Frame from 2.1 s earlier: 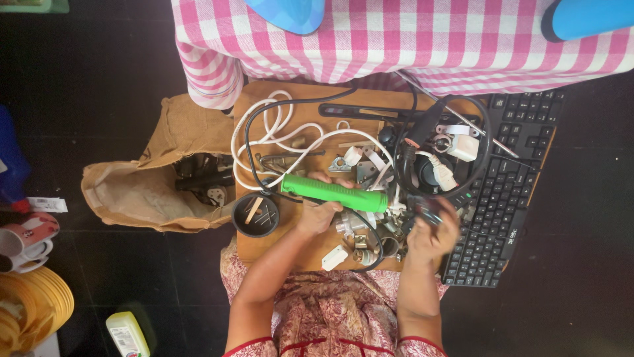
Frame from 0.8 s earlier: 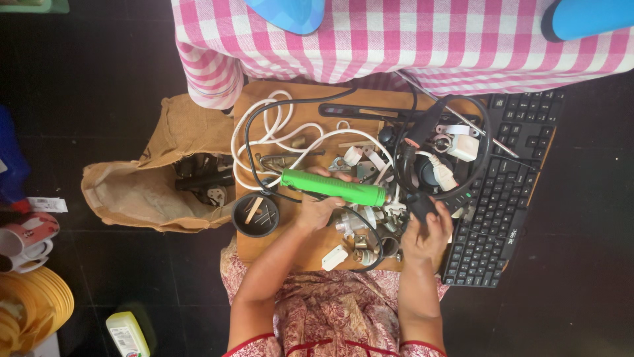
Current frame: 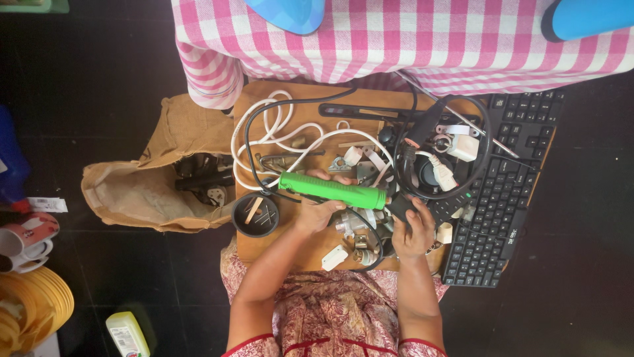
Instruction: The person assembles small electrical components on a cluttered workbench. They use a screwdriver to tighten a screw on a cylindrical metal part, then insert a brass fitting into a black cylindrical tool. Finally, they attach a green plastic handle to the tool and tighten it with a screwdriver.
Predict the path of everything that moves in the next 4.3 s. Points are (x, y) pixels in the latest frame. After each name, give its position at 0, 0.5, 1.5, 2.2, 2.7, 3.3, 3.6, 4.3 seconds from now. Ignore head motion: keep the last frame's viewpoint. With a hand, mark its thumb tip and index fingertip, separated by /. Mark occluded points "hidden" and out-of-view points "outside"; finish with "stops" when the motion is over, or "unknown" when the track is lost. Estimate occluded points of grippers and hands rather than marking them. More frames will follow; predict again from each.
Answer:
green plastic handle: (332, 190) (330, 187) (335, 198) (341, 201) (340, 197) (344, 196) (344, 200) (344, 202)
black cylindrical part: (404, 208) (398, 223) (406, 203) (406, 200) (401, 207) (404, 209) (403, 213) (405, 220)
left hand: (343, 206)/(328, 179) (341, 202)/(326, 177) (347, 213)/(333, 191) (353, 215)/(341, 196) (351, 211)/(341, 191) (353, 211)/(344, 190) (355, 214)/(346, 192) (354, 218)/(345, 196)
right hand: (394, 199)/(410, 193) (392, 214)/(408, 222) (404, 203)/(419, 176) (399, 197)/(415, 173) (386, 200)/(401, 177) (392, 206)/(414, 170) (393, 206)/(386, 180) (410, 211)/(404, 184)

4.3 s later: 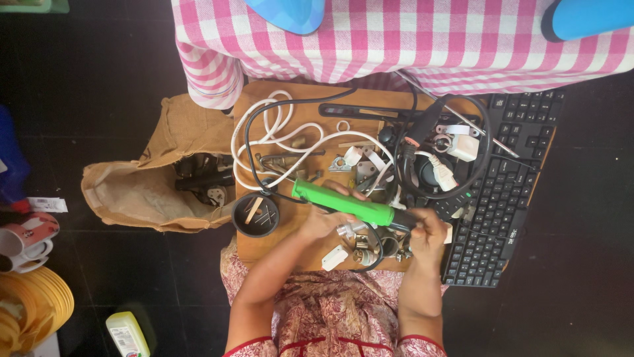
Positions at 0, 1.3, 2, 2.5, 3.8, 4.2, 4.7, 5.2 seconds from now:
black cylindrical part: (404, 220) (401, 226) (403, 217) (405, 218) (404, 211) (404, 214) (402, 219) (388, 227)
right hand: (409, 211)/(404, 185) (409, 214)/(377, 199) (386, 218)/(407, 200) (402, 218)/(418, 185) (383, 206)/(404, 190) (378, 212)/(400, 187) (414, 205)/(385, 204) (361, 218)/(383, 196)

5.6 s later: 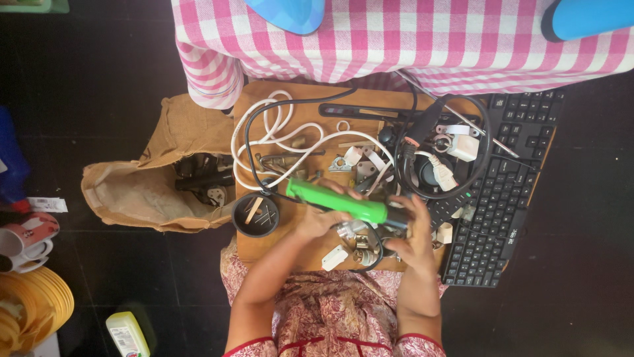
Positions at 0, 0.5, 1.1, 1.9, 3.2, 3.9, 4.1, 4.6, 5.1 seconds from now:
green plastic handle: (338, 201) (337, 198) (334, 208) (338, 220) (324, 190) (362, 235) (366, 249) (364, 204) (363, 227)
black cylindrical part: (397, 218) (394, 221) (396, 223) (390, 227) (366, 231) (382, 228) (387, 228) (400, 226) hidden
left hand: (348, 217)/(341, 194) (348, 214)/(340, 191) (345, 225)/(338, 202) (352, 241)/(348, 219) (313, 193)/(332, 184) (394, 241)/(384, 239) (362, 265)/(364, 261) (382, 207)/(375, 209) (389, 241)/(378, 237)
right hand: (383, 237)/(399, 188) (374, 216)/(396, 189) (384, 231)/(386, 190) (399, 205)/(372, 204) (391, 250)/(416, 235) (373, 220)/(389, 212) (359, 249)/(367, 222) (375, 200)/(406, 199) (355, 243)/(356, 212)

